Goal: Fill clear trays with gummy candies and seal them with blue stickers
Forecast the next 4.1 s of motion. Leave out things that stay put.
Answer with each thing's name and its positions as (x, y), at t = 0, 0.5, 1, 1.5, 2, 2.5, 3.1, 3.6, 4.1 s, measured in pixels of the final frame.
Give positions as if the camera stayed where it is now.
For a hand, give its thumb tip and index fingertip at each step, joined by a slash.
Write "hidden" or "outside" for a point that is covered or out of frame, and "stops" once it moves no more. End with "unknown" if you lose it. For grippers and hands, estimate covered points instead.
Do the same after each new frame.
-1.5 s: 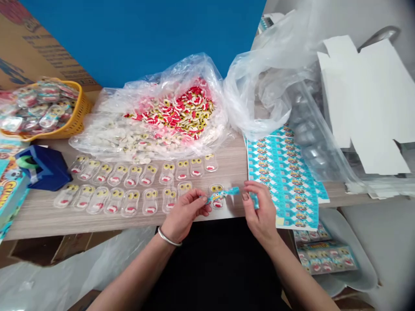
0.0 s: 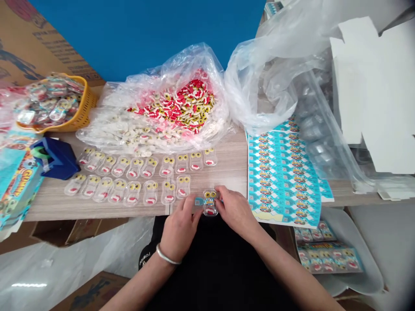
clear gummy candy tray: (209, 203) (197, 220) (201, 213) (206, 195) (222, 208) (222, 195) (214, 195) (94, 122) (57, 103)
blue sticker strip: (208, 202) (196, 217) (202, 206) (208, 191) (220, 203) (219, 191) (214, 193) (99, 124) (59, 103)
left hand: (201, 211)/(196, 199) (197, 218)/(196, 218) (197, 210)/(197, 204) (207, 196)/(203, 194) (220, 211)/(220, 210) (211, 198)/(210, 195) (208, 196)/(208, 194) (84, 124)/(80, 125) (50, 98)/(49, 102)
right hand: (219, 199)/(215, 192) (203, 215)/(201, 209) (207, 211)/(205, 212) (230, 198)/(230, 201) (221, 206)/(219, 194) (224, 197)/(222, 197) (215, 199)/(212, 194) (191, 176)/(191, 173) (212, 175)/(212, 177)

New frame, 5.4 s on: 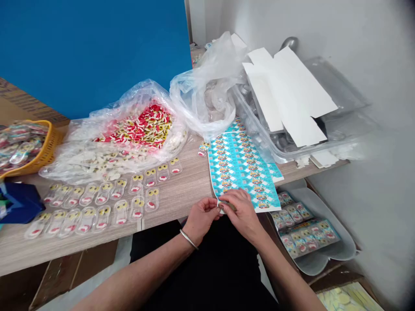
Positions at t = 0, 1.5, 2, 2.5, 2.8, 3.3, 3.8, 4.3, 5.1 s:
clear gummy candy tray: (175, 166) (175, 166) (178, 173) (179, 190) (179, 189) (176, 187) (176, 187) (180, 189) (169, 221)
blue sticker strip: (219, 203) (165, 179) (139, 174) (167, 178) (170, 180) (181, 195) (179, 190) (182, 192) (168, 224)
sheet of blue stickers: (240, 168) (247, 177) stops
left hand: (226, 207)/(222, 206) (159, 191)/(163, 191) (130, 187)/(136, 187) (161, 186)/(166, 187) (162, 187)/(168, 188) (173, 195)/(176, 206) (171, 191)/(171, 191) (173, 191)/(173, 190) (168, 224)/(173, 225)
right hand: (222, 204)/(218, 201) (166, 210)/(156, 201) (177, 180)/(178, 176) (179, 200)/(181, 195) (181, 198)/(181, 194) (186, 191)/(184, 189) (184, 186)/(183, 181) (187, 186)/(185, 180) (177, 215)/(176, 211)

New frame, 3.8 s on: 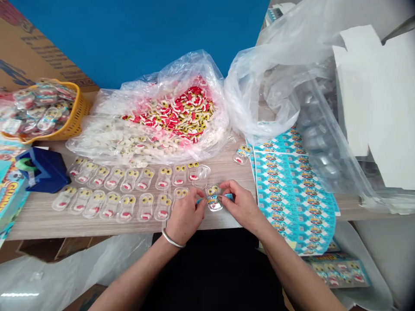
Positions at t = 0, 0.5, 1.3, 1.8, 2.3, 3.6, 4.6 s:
clear gummy candy tray: (214, 199) (214, 197) (200, 232) (201, 236) (224, 231) (230, 200) (243, 154)
blue sticker strip: (214, 199) (214, 199) (196, 231) (201, 228) (219, 223) (228, 200) (243, 153)
left hand: (205, 200)/(205, 198) (205, 196)/(204, 195) (199, 237)/(200, 235) (203, 237)/(200, 233) (229, 239)/(227, 230) (232, 206)/(234, 200) (263, 232)/(255, 221)
right hand: (221, 197)/(219, 189) (220, 194)/(219, 186) (207, 226)/(206, 221) (219, 234)/(222, 237) (229, 235)/(225, 228) (241, 204)/(234, 202) (284, 199)/(285, 192)

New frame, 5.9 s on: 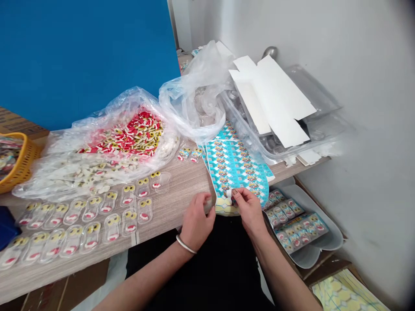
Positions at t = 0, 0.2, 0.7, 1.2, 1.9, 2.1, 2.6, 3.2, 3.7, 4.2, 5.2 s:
clear gummy candy tray: (156, 181) (156, 181) (156, 181) (156, 182) (172, 203) (173, 204) (167, 202) (173, 203) (174, 205) (165, 229) (157, 206)
blue sticker strip: (229, 195) (232, 193) (193, 196) (104, 195) (127, 194) (141, 191) (172, 212) (175, 204) (176, 207) (163, 230) (158, 206)
left hand: (216, 207)/(215, 198) (225, 212)/(234, 213) (177, 199)/(186, 202) (101, 205)/(101, 207) (121, 204)/(124, 206) (134, 201)/(136, 202) (168, 214)/(168, 220) (166, 202)/(165, 196) (170, 205)/(166, 201) (157, 240)/(161, 240) (149, 205)/(153, 203)
right hand: (233, 190)/(231, 195) (237, 187)/(237, 192) (190, 211)/(179, 210) (158, 193)/(157, 174) (174, 214)/(166, 194) (173, 219)/(168, 196) (176, 206)/(174, 195) (180, 200)/(179, 193) (180, 204)/(178, 195) (171, 224)/(169, 216) (162, 206)/(168, 188)

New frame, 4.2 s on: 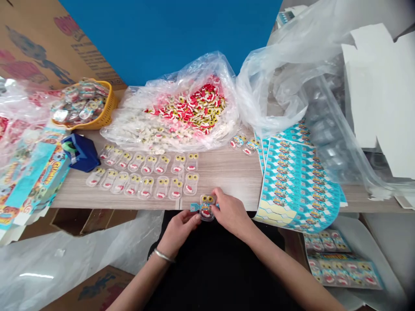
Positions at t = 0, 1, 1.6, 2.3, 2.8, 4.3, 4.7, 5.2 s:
clear gummy candy tray: (207, 207) (214, 185) (215, 181) (230, 197) (237, 184) (244, 136) stops
blue sticker strip: (204, 207) (211, 183) (214, 180) (226, 193) (234, 184) (245, 136) stops
left hand: (201, 215)/(200, 214) (216, 185)/(212, 182) (217, 180)/(212, 178) (239, 197)/(237, 195) (232, 183)/(227, 182) (267, 216)/(265, 205) (275, 211)/(273, 209) (276, 202)/(277, 201)
right hand: (213, 205)/(212, 196) (224, 190)/(228, 172) (236, 188)/(237, 190) (236, 200)/(231, 194) (247, 185)/(244, 185) (283, 204)/(279, 193) (285, 202)/(283, 192) (278, 201)/(271, 196)

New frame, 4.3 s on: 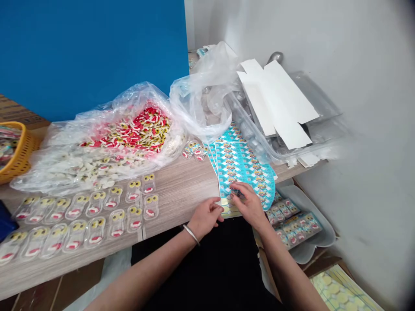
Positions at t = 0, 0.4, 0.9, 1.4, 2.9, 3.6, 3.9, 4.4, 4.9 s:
clear gummy candy tray: (151, 206) (151, 206) (151, 206) (151, 206) (151, 206) (177, 205) stops
blue sticker strip: hidden hidden (225, 192) (229, 188) (151, 189) (129, 200) (169, 202) (177, 204) (177, 202)
left hand: (224, 210)/(223, 201) (229, 204)/(228, 202) (226, 196)/(228, 195) (225, 196)/(224, 194) (144, 205)/(146, 205) (119, 213)/(124, 215) (154, 207)/(157, 216) (171, 202)/(163, 214) (172, 199)/(166, 208)
right hand: (234, 195)/(230, 187) (234, 193)/(231, 185) (227, 194)/(222, 192) (229, 188)/(226, 188) (163, 218)/(150, 210) (172, 217)/(169, 201) (195, 189)/(192, 187) (185, 202)/(185, 199) (185, 199)/(181, 190)

